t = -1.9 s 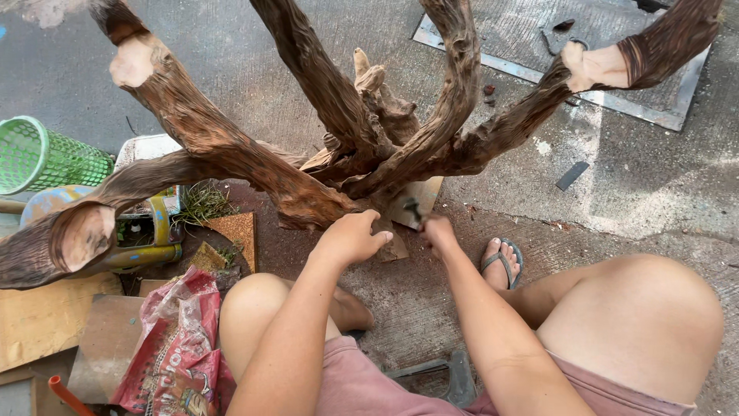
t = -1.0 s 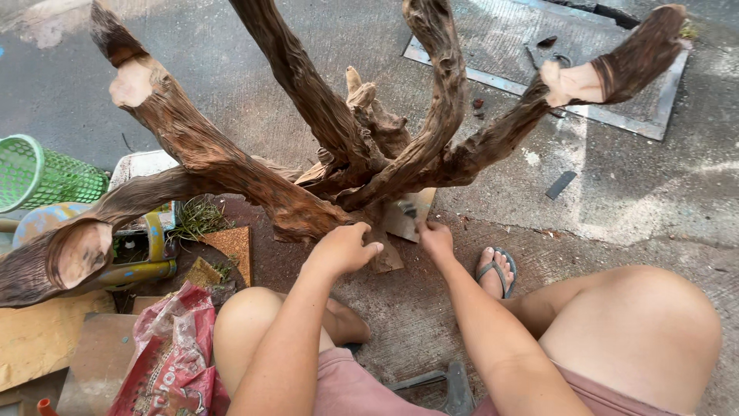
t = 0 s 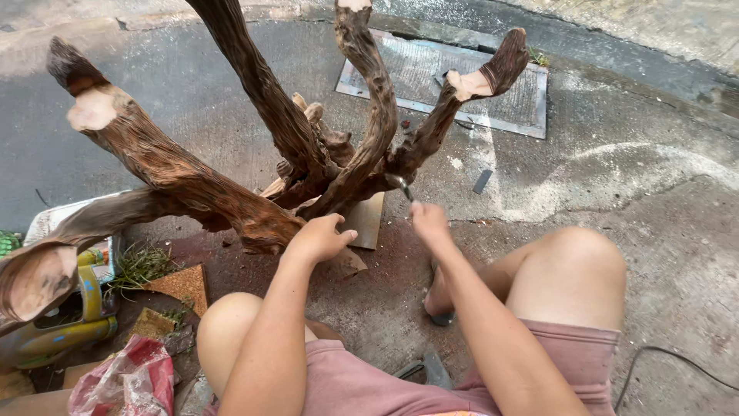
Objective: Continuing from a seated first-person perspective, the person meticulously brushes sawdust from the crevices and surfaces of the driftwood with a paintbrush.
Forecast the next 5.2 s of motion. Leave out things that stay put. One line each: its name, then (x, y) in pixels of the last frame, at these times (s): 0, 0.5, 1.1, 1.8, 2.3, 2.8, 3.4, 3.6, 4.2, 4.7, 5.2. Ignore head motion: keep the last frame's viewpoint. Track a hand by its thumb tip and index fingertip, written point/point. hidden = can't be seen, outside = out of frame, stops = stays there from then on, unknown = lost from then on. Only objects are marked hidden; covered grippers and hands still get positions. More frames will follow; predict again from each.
black-handled paintbrush: (405, 191) (427, 180) (463, 124) (371, 207) (389, 172) (376, 131) (422, 85) (436, 80) (411, 140) (434, 135) (405, 164)
left hand: (353, 238)/(342, 227) (356, 241)/(346, 230) (363, 239)/(352, 228) (391, 239)/(392, 219) (377, 216)/(363, 177) (379, 219)/(365, 189) (377, 221)/(369, 195) (376, 220)/(366, 195) (379, 220)/(369, 197) (382, 222)/(372, 199) (368, 227)/(357, 205)
right hand: (412, 214)/(406, 229) (434, 197)/(422, 201) (465, 155)/(448, 157) (398, 229)/(393, 222) (379, 173)/(378, 171) (370, 141)/(374, 144) (413, 101)/(412, 103) (432, 99)/(431, 94) (394, 144)/(396, 150) (425, 159)/(421, 160) (390, 182)/(391, 183)

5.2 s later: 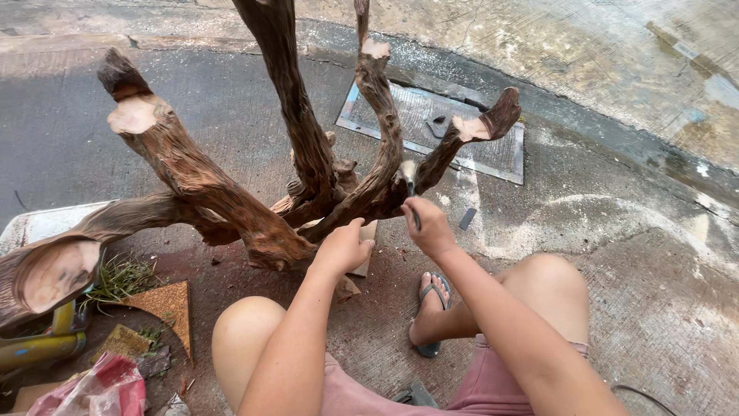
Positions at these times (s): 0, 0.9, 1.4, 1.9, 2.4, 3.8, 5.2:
black-handled paintbrush: (411, 192) (407, 52) (397, 77) (383, 55) (394, 101) (348, 131) (356, 183)
left hand: (371, 248)/(361, 228) (352, 247)/(343, 232) (369, 244)/(362, 224) (368, 242)/(361, 223) (354, 243)/(346, 228) (354, 232)/(339, 207) (324, 255)/(314, 241)
right hand: (397, 207)/(396, 208) (409, 67)/(405, 50) (399, 100)/(387, 90) (380, 71)/(372, 73) (392, 109)/(385, 118) (354, 133)/(347, 141) (363, 181)/(359, 190)

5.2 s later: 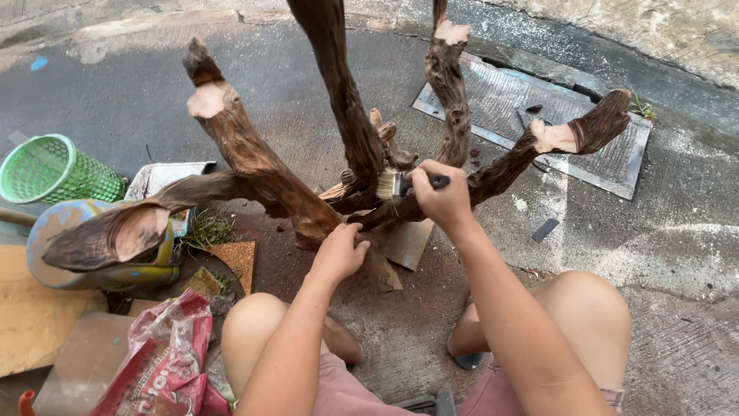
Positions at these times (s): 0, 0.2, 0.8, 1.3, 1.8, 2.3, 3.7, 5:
black-handled paintbrush: (406, 183) (379, 215) (362, 230) (366, 235) (378, 219) (375, 232) (370, 215) (401, 256)
left hand: (367, 249)/(361, 232) (358, 245)/(352, 229) (344, 251)/(336, 240) (352, 251)/(343, 241) (353, 250)/(345, 238) (357, 251)/(347, 241) (353, 250)/(346, 241) (346, 263)/(338, 253)
right hand: (415, 182)/(409, 190) (377, 220)/(380, 232) (358, 232)/(353, 225) (360, 248)/(360, 236) (370, 225)/(369, 215) (369, 240)/(366, 230) (362, 215)/(354, 218) (405, 254)/(407, 256)

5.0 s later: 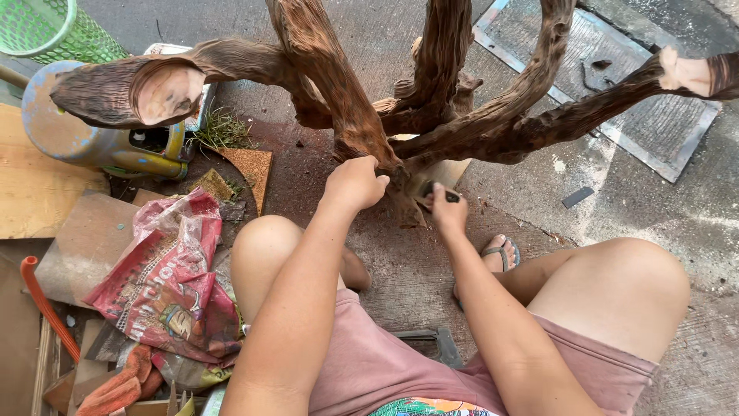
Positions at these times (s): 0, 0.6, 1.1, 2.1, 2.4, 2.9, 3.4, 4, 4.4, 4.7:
black-handled paintbrush: (434, 192) (434, 187) (438, 195) (454, 170) (439, 183) (438, 169) (430, 177) (444, 171) (441, 175) (439, 166)
left hand: (386, 184)/(375, 173) (383, 180)/(371, 169) (385, 180)/(373, 170) (411, 182)/(398, 171) (411, 181)/(399, 170) (406, 181)/(393, 171) (412, 182)/(400, 171) (416, 187)/(404, 176) stops
right hand: (440, 190)/(440, 193) (437, 188)/(439, 187) (442, 189)/(445, 191) (468, 164)/(467, 169) (443, 176)/(434, 180) (447, 166)/(444, 174) (431, 206)/(423, 204) (440, 165)/(438, 171) (436, 174)/(431, 183) (434, 164)/(426, 176)

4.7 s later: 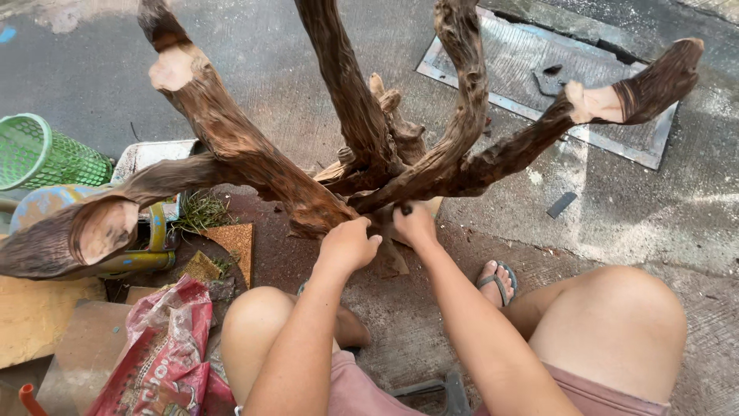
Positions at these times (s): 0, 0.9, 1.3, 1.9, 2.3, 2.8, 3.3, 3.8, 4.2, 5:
black-handled paintbrush: (404, 209) (424, 229) (412, 246) (399, 238) (392, 239) (370, 260) (383, 250) (453, 254) (411, 233) (415, 228)
left hand: (378, 243)/(368, 230) (378, 241)/(370, 228) (380, 237)/(371, 224) (374, 237)/(366, 223) (363, 240)/(357, 225) (357, 240)/(350, 225) (364, 239)/(357, 224) (373, 242)/(366, 226) (376, 248)/(369, 232) (373, 251)/(365, 237)
right hand: (399, 209)/(394, 221) (418, 225)/(415, 229) (414, 244)/(411, 254) (397, 245)/(401, 244) (380, 251)/(383, 249) (373, 278)/(374, 275) (378, 262)/(385, 263) (437, 259)/(441, 255) (423, 236)/(414, 237) (426, 226)/(417, 228)

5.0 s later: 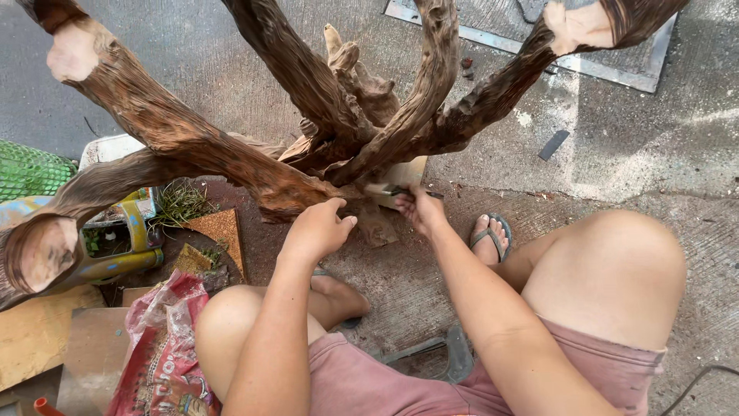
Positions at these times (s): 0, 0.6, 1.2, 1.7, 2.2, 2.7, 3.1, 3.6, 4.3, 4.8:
black-handled paintbrush: (398, 192) (410, 196) (405, 188) (424, 182) (410, 179) (402, 188) (399, 192) (423, 191) (485, 147) (534, 133)
left hand: (353, 226)/(344, 211) (363, 225)/(356, 210) (373, 224)/(364, 209) (383, 223)/(375, 207) (382, 226)/(373, 211) (383, 226)/(372, 211) (380, 227)/(369, 214) (388, 218)/(379, 203) (397, 212)/(388, 194) (393, 211)/(384, 193)
right hand: (409, 188)/(402, 191) (418, 190)/(410, 199) (416, 189)/(404, 191) (447, 181)/(433, 182) (432, 174)/(407, 178) (431, 192)/(409, 190) (420, 174)/(402, 182) (447, 188)/(430, 192) (519, 151)/(499, 160) (558, 140)/(539, 139)

